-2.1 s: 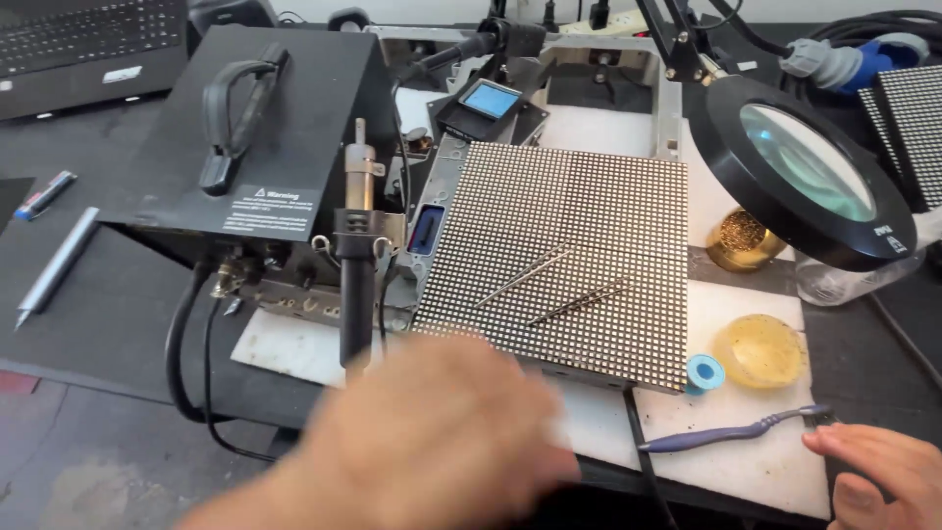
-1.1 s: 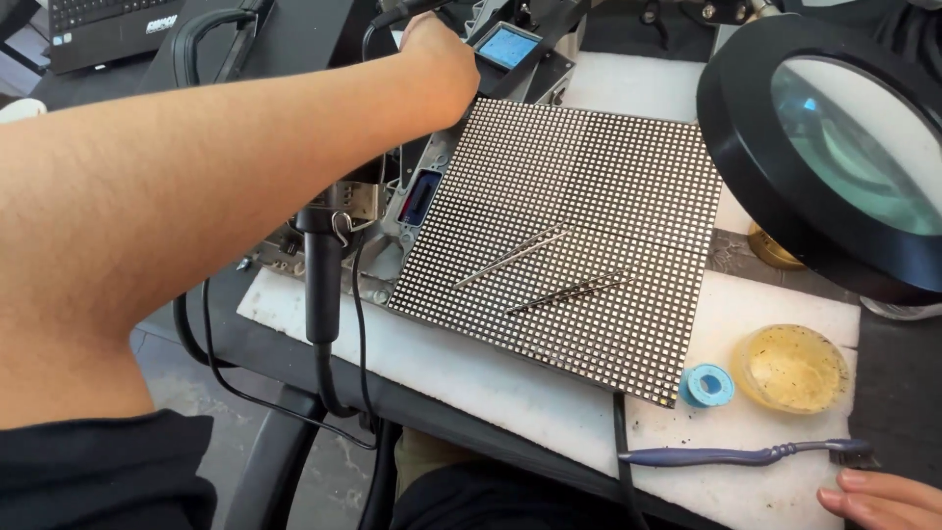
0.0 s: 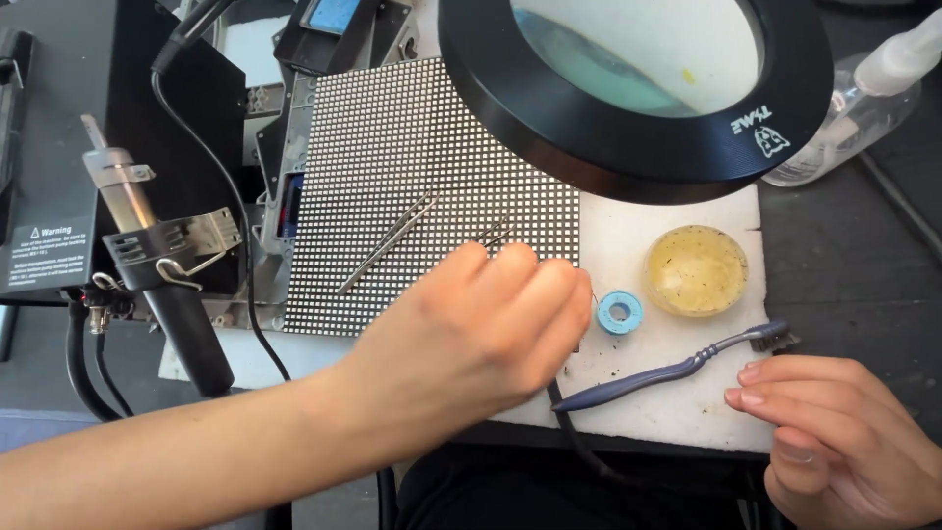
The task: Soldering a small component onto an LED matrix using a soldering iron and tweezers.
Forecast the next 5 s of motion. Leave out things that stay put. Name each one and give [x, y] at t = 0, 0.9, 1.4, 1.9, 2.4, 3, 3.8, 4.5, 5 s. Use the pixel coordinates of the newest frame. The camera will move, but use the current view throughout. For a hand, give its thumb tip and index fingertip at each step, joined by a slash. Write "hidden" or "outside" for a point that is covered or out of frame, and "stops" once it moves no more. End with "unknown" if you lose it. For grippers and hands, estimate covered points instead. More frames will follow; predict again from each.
left hand: [563, 288]/[558, 293] [474, 339]/[517, 324] [488, 378]/[486, 361] [439, 364]/[495, 388] [461, 379]/[492, 387] [442, 358]/[502, 381] [477, 367]/[508, 341] [462, 373]/[484, 379] [472, 366]/[498, 364]
right hand: [792, 425]/[750, 399] [721, 418]/[726, 385] [513, 385]/[549, 367] [516, 370]/[535, 391] [521, 369]/[535, 387] [517, 368]/[541, 392] [517, 373]/[537, 395] [517, 378]/[534, 398] [508, 375]/[524, 396]

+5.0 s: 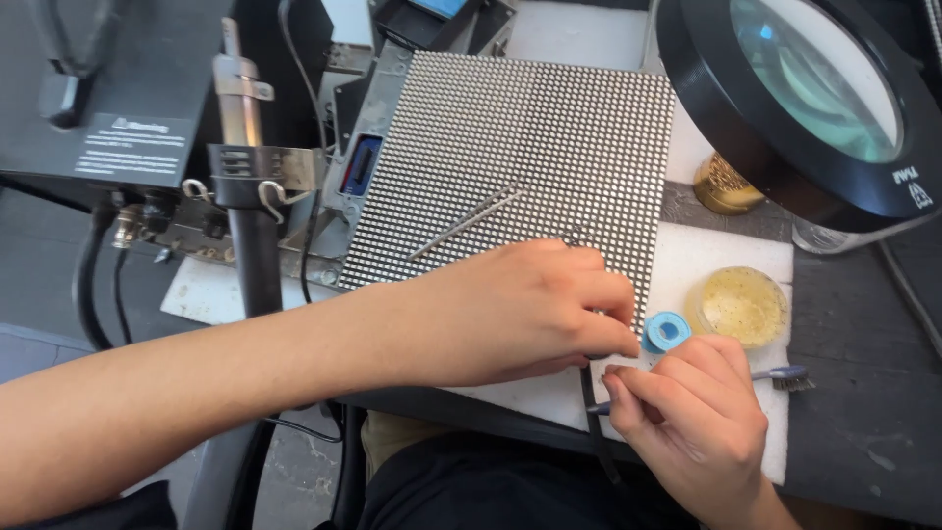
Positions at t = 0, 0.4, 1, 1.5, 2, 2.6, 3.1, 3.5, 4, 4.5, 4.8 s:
blue solder wire spool: [667, 331] [667, 331] [667, 331] [667, 331] [667, 331] [667, 331] [681, 332] [670, 448] [764, 519] outside outside
small black cylinder with round silver label: hidden [608, 352] [595, 351] hidden hidden [575, 311] stops
left hand: [582, 355]/[610, 356] [577, 376]/[604, 389] [548, 366]/[583, 397] [533, 343]/[592, 360] [546, 332]/[605, 334] [434, 303]/[402, 311] [406, 371]/[400, 362] [616, 467]/[626, 428] [726, 528]/[718, 514] [889, 405]/outside [857, 306]/[867, 289]
right hand: [613, 369]/[622, 391] [611, 361]/[623, 407] [611, 360]/[619, 393] [680, 427]/[702, 472] [702, 451]/[755, 460] [726, 380]/[750, 352] [661, 351]/[689, 320] [656, 476]/[667, 425] outside/[799, 528] outside outside

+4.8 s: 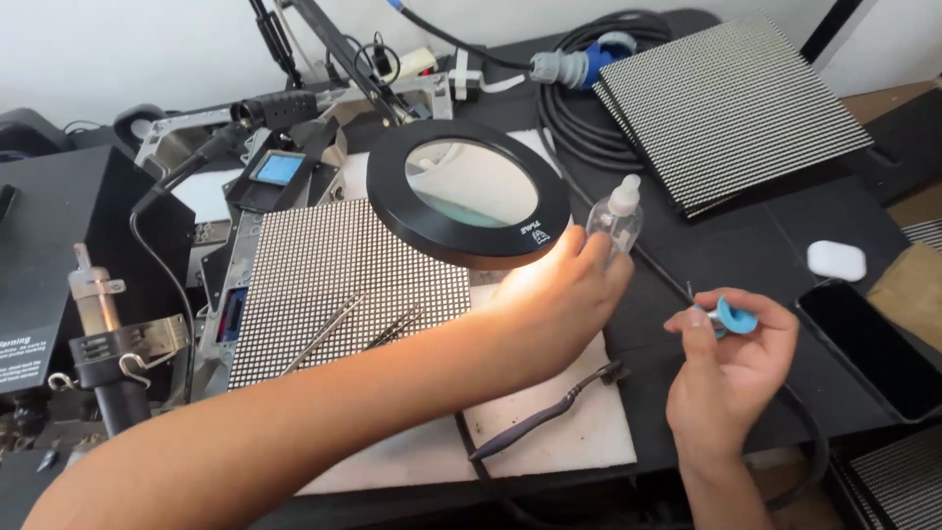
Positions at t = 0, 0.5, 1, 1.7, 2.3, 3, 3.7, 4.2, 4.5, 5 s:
blue solder wire spool: [732, 318] [701, 322] [662, 341] [607, 368] [594, 368] [510, 455] outside [440, 507] [469, 440] [454, 442]
black-handled soldering iron: [203, 153] [203, 153] [203, 153] [220, 143] [20, 327] outside outside [218, 440] [240, 433] [233, 436]
left hand: [576, 308]/[583, 294] [398, 364]/[408, 363] outside [178, 180]/[178, 174] outside outside outside [126, 418]/[165, 416] [175, 413]/[203, 402] [173, 429]/[191, 414]
right hand: [694, 311]/[734, 302] [655, 323]/[682, 317] [632, 340]/[622, 345] [570, 362]/[588, 357] [559, 363]/[573, 360] outside outside [400, 504]/[393, 497] [431, 426]/[427, 416] [434, 417]/[427, 415]

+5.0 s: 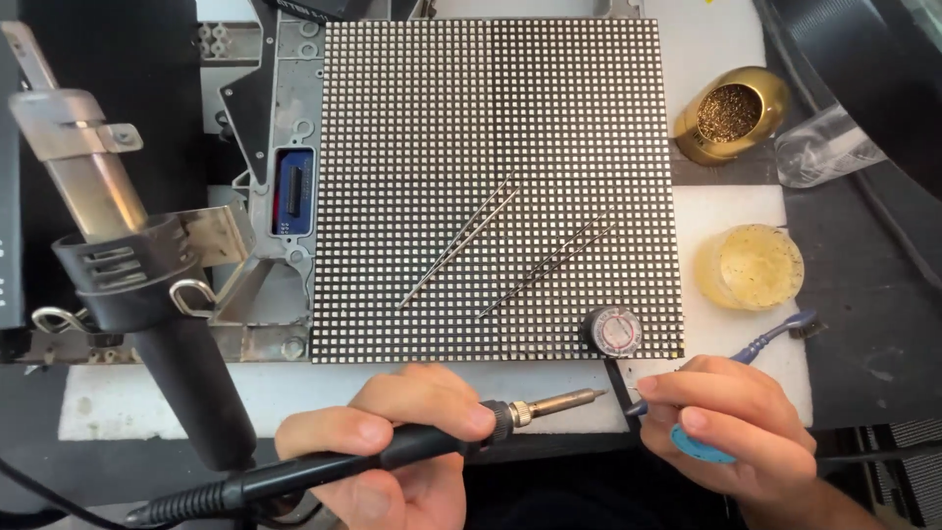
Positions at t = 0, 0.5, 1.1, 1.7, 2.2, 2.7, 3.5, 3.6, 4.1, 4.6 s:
blue solder wire spool: [702, 443] [695, 440] [684, 413] [668, 402] [668, 399] [669, 398] [723, 449] [730, 456] [775, 498] [702, 433]
black-handled soldering iron: [412, 445] [420, 475] [425, 448] [462, 427] [469, 430] [479, 411] [732, 516] [738, 517] [499, 451] [495, 444]
left hand: [361, 482]/[379, 442] [400, 529]/[383, 466] [380, 483]/[376, 439] [459, 447]/[413, 414] [463, 441]/[398, 442] [457, 445]/[429, 450] outside outside [441, 507]/[391, 518] [422, 485]/[433, 467]
right hand: [653, 395]/[695, 417] [654, 385]/[691, 410] [640, 387]/[693, 408] [628, 378]/[679, 404] [627, 377]/[676, 403] [624, 375]/[677, 402] outside outside [708, 495]/[751, 477] [647, 405]/[702, 407]

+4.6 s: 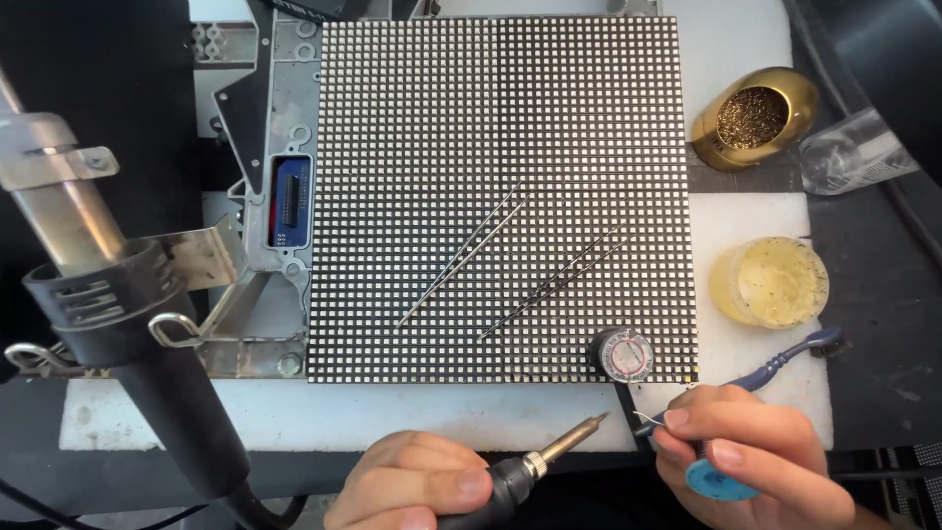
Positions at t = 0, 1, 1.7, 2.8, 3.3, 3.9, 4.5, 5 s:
blue solder wire spool: [721, 477] [684, 444] [685, 443] [690, 442] [694, 444] [698, 446] [747, 492] [741, 484]
black-handled soldering iron: [497, 489] [505, 454] [507, 455] [511, 455] [514, 455] [516, 456] [513, 461] [499, 461]
left hand: outside/[430, 515] [467, 471]/[477, 445] [471, 472]/[476, 447] [446, 469]/[480, 448] [441, 486]/[452, 471] [445, 489]/[451, 475] [440, 504]/[445, 488] [420, 508]/[435, 481]
right hand: [661, 439]/[723, 450] [631, 425]/[680, 414] [628, 427]/[681, 412] [634, 426]/[690, 413] [639, 430]/[692, 416] [645, 432]/[699, 418] [687, 447]/[717, 444] [684, 403]/[650, 392]

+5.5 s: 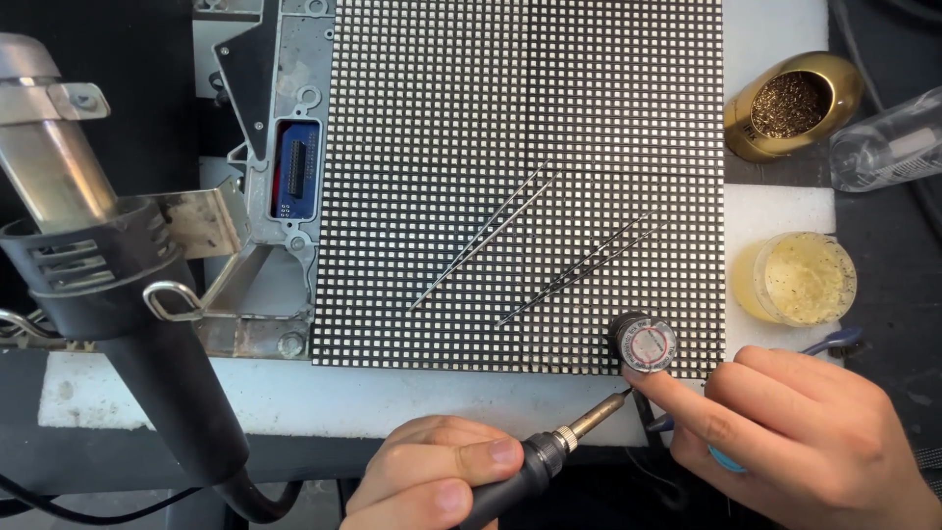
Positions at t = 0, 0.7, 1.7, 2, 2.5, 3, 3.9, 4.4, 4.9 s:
black-handled soldering iron: [523, 471] [505, 462] [461, 461] [484, 466] [501, 458] [502, 438] stops
left hand: [486, 510]/[448, 493] [475, 479]/[441, 480] [454, 485]/[393, 510] [470, 498]/[390, 496] [413, 518]/[415, 478] [438, 512]/[414, 459] [476, 482]/[417, 462] stops

